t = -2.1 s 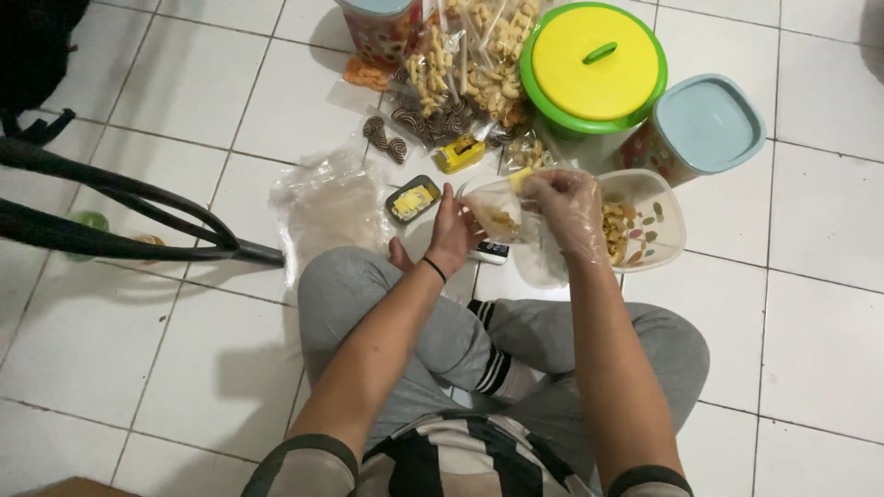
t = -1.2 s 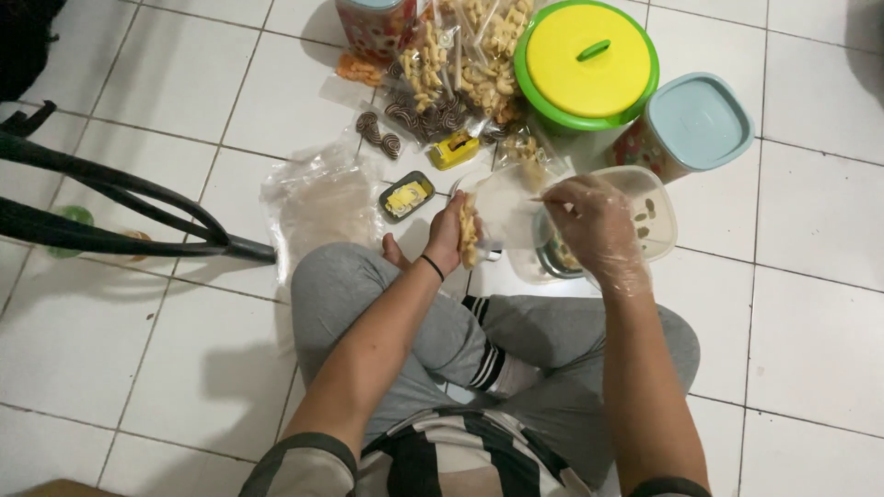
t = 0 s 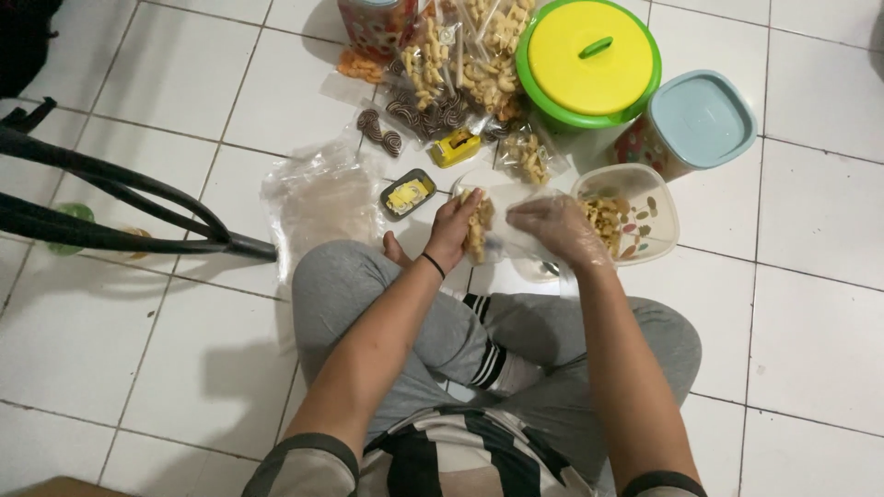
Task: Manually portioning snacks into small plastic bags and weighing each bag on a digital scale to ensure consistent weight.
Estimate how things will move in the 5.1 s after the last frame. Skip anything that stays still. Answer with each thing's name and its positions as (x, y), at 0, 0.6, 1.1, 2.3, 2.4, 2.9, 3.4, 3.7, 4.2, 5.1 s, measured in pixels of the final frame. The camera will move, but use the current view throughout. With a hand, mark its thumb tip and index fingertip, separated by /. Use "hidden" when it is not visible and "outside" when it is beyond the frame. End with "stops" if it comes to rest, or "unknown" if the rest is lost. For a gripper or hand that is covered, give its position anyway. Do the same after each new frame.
small clear plastic bag of yellow snacks: (490, 225) (489, 220) (483, 224) (480, 236) (477, 247) (517, 233) (500, 220) (496, 221) (496, 224) (500, 247)
open clear snack container with leaf pattern: (626, 214) (626, 214) (626, 214) (626, 214) (626, 214) (626, 214) (629, 207) (615, 190) stops
left hand: (480, 189)/(479, 201) (469, 181)/(478, 199) (446, 181)/(471, 198) (482, 203)/(489, 227) (499, 218)/(497, 245) (498, 203)/(509, 206) (470, 183)/(483, 192) (467, 187)/(479, 194) (467, 184)/(483, 196) (477, 193)/(484, 207)
right hand: (507, 223)/(510, 215) (499, 220)/(504, 217) (483, 226)/(486, 225) (514, 227)/(526, 156) (498, 245)/(501, 194) (545, 195)/(564, 212) (573, 225)/(581, 208) (559, 196)/(566, 185) (567, 180)/(570, 186) (524, 232)/(527, 232)

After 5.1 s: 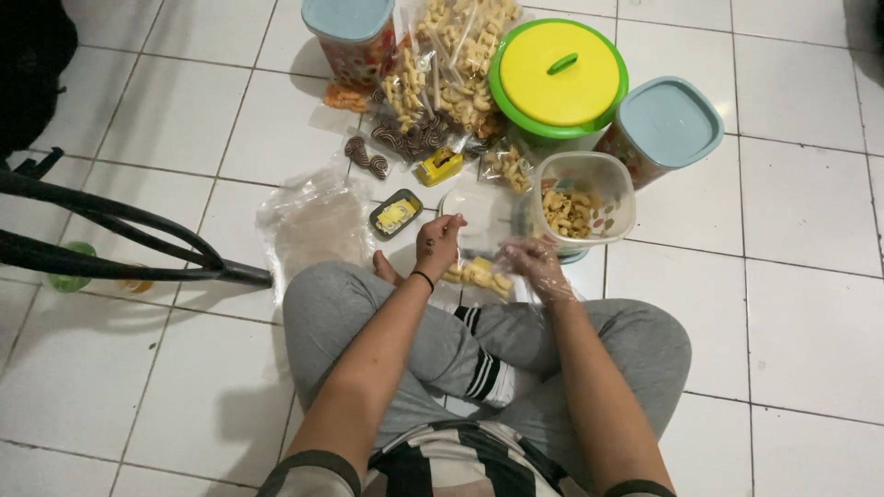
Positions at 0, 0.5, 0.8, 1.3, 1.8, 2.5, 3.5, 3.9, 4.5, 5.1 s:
left hand: (455, 215)/(463, 227) (465, 224)/(473, 232) (459, 223)/(471, 233) (463, 226)/(472, 228) (464, 227)/(468, 235) (469, 226)/(477, 233) (461, 226)/(468, 231) (474, 223)/(472, 230) (468, 224)/(469, 227) (467, 220)/(469, 225)
right hand: (502, 249)/(505, 248) (505, 247)/(506, 247) (506, 247)/(508, 247) (507, 245)/(507, 245) (508, 244)/(507, 239) (516, 248)/(513, 244) (516, 244)/(511, 247) (526, 236)/(527, 246) (529, 239)/(523, 246) (525, 244)/(512, 234)

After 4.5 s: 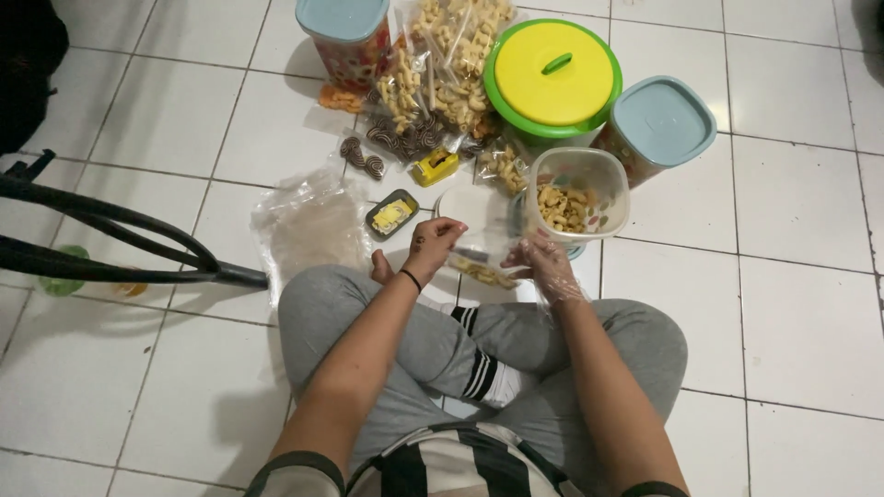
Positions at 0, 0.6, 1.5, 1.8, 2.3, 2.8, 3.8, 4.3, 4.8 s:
left hand: (463, 226)/(464, 229) (462, 222)/(464, 226) (470, 228)/(478, 234) (453, 210)/(463, 214) (461, 228)/(468, 224) (460, 231)/(469, 223) (473, 243)/(475, 235) (477, 254)/(480, 248) (467, 229)/(471, 226)
right hand: (523, 240)/(518, 247) (519, 244)/(507, 235) (504, 217)/(511, 212) (522, 228)/(530, 201) (523, 239)/(520, 235) (524, 243)/(523, 231) (507, 252)/(519, 223) (502, 264)/(504, 261) (516, 247)/(524, 243)

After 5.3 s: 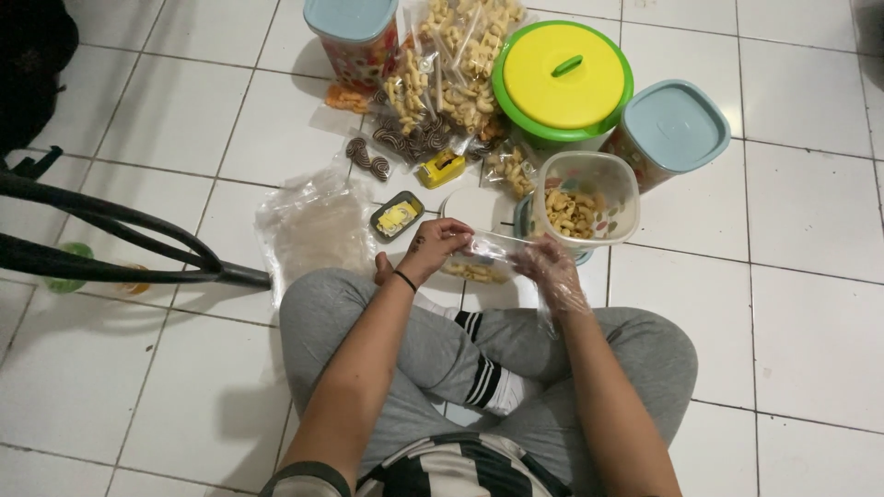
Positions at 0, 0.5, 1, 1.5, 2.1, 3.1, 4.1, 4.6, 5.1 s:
small clear plastic bag of yellow snacks: (483, 262) (485, 262) (485, 259) (485, 275) (484, 269) (489, 264) (486, 270) (489, 272) (486, 281)
left hand: (472, 240)/(475, 232) (459, 239)/(471, 232) (467, 245)/(470, 228) (470, 255)/(475, 249) (467, 244)/(476, 239) (469, 249)/(474, 237) (470, 254)/(474, 233) (469, 250)/(476, 241) (477, 265)/(479, 257)
right hand: (524, 252)/(530, 247) (529, 256)/(527, 243) (512, 263)/(519, 241) (514, 262)/(512, 255) (527, 250)/(523, 250) (519, 258)/(522, 244) (515, 264)/(517, 249) (522, 261)/(520, 247) (506, 268)/(508, 256)

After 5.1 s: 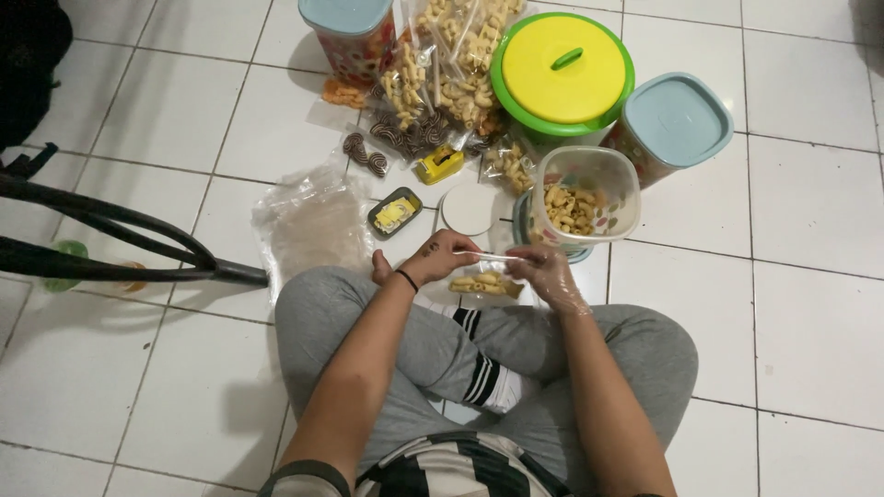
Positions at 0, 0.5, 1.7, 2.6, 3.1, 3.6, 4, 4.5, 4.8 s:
small clear plastic bag of yellow snacks: (486, 277) (470, 270) (461, 234) (459, 239) (457, 240) (475, 240) (490, 259) (492, 271) (492, 268)
left hand: (478, 261)/(479, 253) (448, 248)/(449, 250) (426, 164)/(422, 162) (419, 174)/(419, 181) (408, 169)/(410, 182) (437, 188)/(429, 158) (480, 250)/(465, 203) (481, 246)/(461, 212) (482, 246)/(474, 225)
right hand: (507, 264)/(509, 252) (487, 264)/(488, 257) (479, 229)/(479, 231) (479, 230)/(477, 232) (474, 231)/(473, 233) (495, 241)/(492, 236) (504, 252)/(505, 243) (498, 256)/(496, 247) (500, 256)/(496, 248)

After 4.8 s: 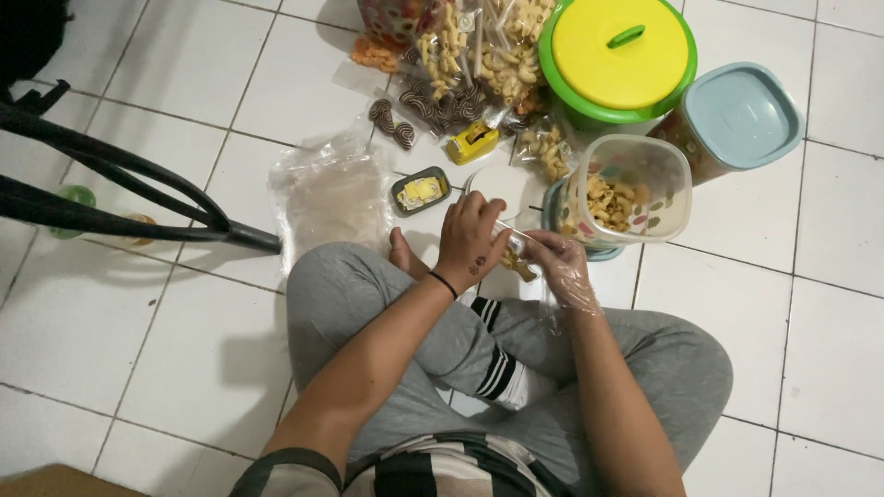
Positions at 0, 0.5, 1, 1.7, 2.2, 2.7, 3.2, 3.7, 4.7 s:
small clear plastic bag of yellow snacks: (515, 257) (514, 262) (509, 265) (506, 256) (511, 245) (505, 260) (498, 260) (499, 220) (522, 130)
left hand: (509, 232)/(502, 209) (504, 246)/(504, 246) (502, 241)/(500, 248) (494, 229)/(509, 221) (489, 220)/(504, 214) (499, 247)/(506, 238) (494, 243)/(497, 246) (480, 208)/(480, 214) (496, 212)/(488, 185)
right hand: (525, 245)/(522, 236) (521, 252)/(519, 243) (523, 252)/(518, 248) (544, 243)/(537, 226) (546, 242)/(541, 231) (529, 260)/(525, 246) (523, 254)/(520, 247) (529, 233)/(537, 218) (534, 133)/(537, 123)

